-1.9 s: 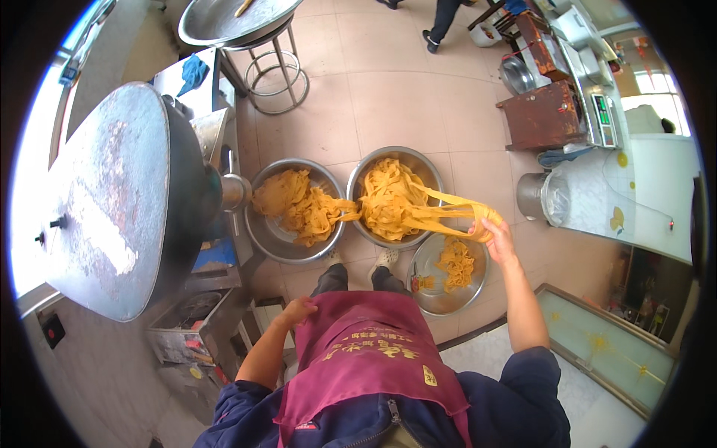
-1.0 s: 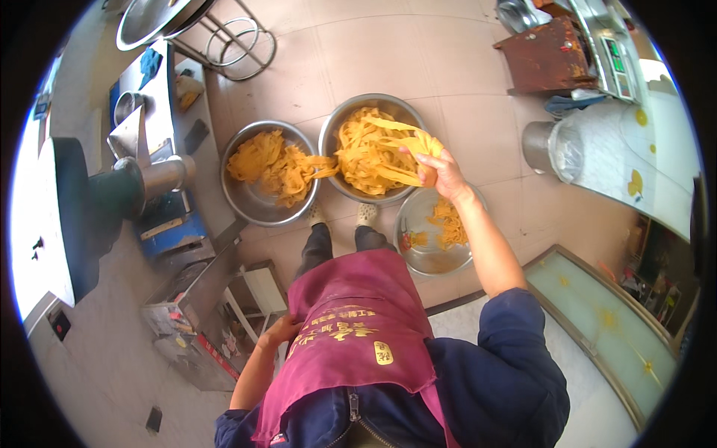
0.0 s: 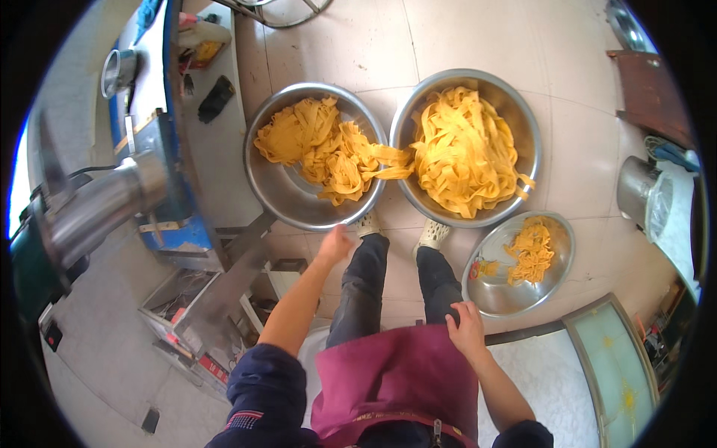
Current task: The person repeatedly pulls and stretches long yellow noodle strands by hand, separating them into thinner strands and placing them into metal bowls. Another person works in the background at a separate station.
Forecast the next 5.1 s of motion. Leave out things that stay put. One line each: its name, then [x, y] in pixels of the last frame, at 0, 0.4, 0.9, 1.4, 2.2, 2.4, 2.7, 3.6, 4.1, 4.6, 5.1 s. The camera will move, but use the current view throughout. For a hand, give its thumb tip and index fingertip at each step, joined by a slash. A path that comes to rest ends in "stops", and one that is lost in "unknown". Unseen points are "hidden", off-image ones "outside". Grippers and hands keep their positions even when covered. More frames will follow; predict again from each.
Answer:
bunch of yellow noodle strands: [345, 168] [345, 166] [344, 171] [323, 183] [330, 207] [322, 216] [231, 300] hidden hidden hidden hidden
left hand: [354, 245]/[348, 235] [357, 185]/[329, 175] [343, 199]/[338, 194] [306, 224]/[305, 221] [326, 204]/[339, 210] [318, 217]/[340, 219] [233, 278]/[269, 272] unknown
right hand: [447, 318]/[452, 308] [430, 306]/[430, 301] [371, 188]/[369, 176] [369, 221]/[374, 214] [324, 280]/[328, 272] [316, 331]/[318, 317] [301, 424]/[294, 396] unknown

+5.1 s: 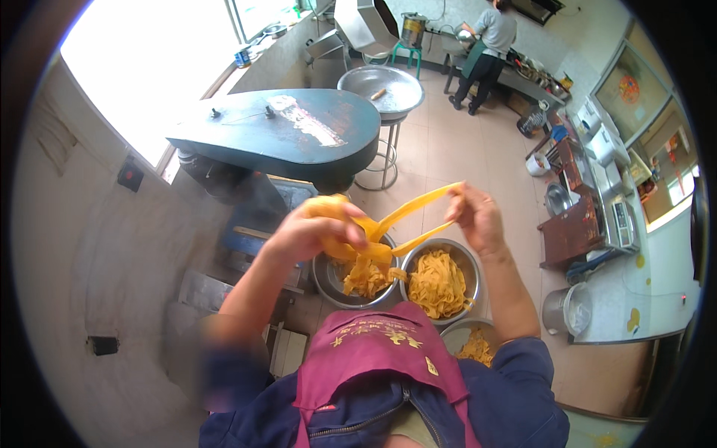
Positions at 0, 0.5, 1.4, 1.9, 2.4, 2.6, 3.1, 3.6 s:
bunch of yellow noodle strands: [364, 233] [398, 223] [382, 209] [450, 194] [456, 220] [456, 235] [457, 230] [483, 203]
left hand: [340, 230]/[358, 216] [198, 204]/[196, 180] [262, 169]/[265, 115] [429, 184]/[433, 178] [199, 254]/[198, 257] [172, 255]/[170, 260] [147, 257]/[144, 267] [357, 220]/[375, 177]
right hand: [465, 187]/[449, 193] [558, 189]/[558, 177] [581, 191]/[575, 170] [488, 183]/[472, 173] [617, 177]/[614, 174] [629, 183]/[624, 178] [634, 190]/[631, 187] [604, 205]/[607, 159]

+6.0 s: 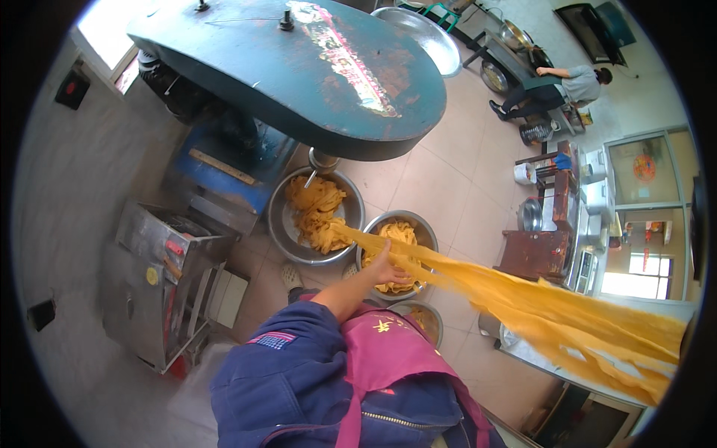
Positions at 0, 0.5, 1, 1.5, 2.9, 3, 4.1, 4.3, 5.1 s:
bunch of yellow noodle strands: [504, 297] [489, 303] [456, 315] [458, 275] [545, 368] [544, 367] [505, 433] [510, 427] outside
left hand: [386, 236]/[406, 257] [338, 224]/[349, 220] [317, 264]/[330, 263] [557, 260]/[628, 189] [647, 368]/[662, 331] [645, 373]/[660, 338] [566, 358]/[564, 357] [579, 346]/[579, 342] outside

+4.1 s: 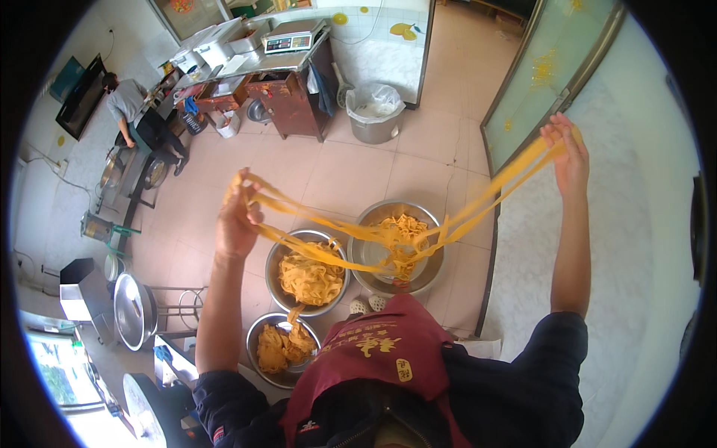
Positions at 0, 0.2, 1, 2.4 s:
bunch of yellow noodle strands: [392, 244] [361, 257] [394, 185] [423, 243]
left hand: [236, 186]/[249, 170] [203, 189]/[215, 169] [363, 99]/[388, 87] [259, 140]/[294, 103]
right hand: [563, 129]/[555, 114] [582, 138]/[578, 118] [413, 138]/[383, 136] unknown

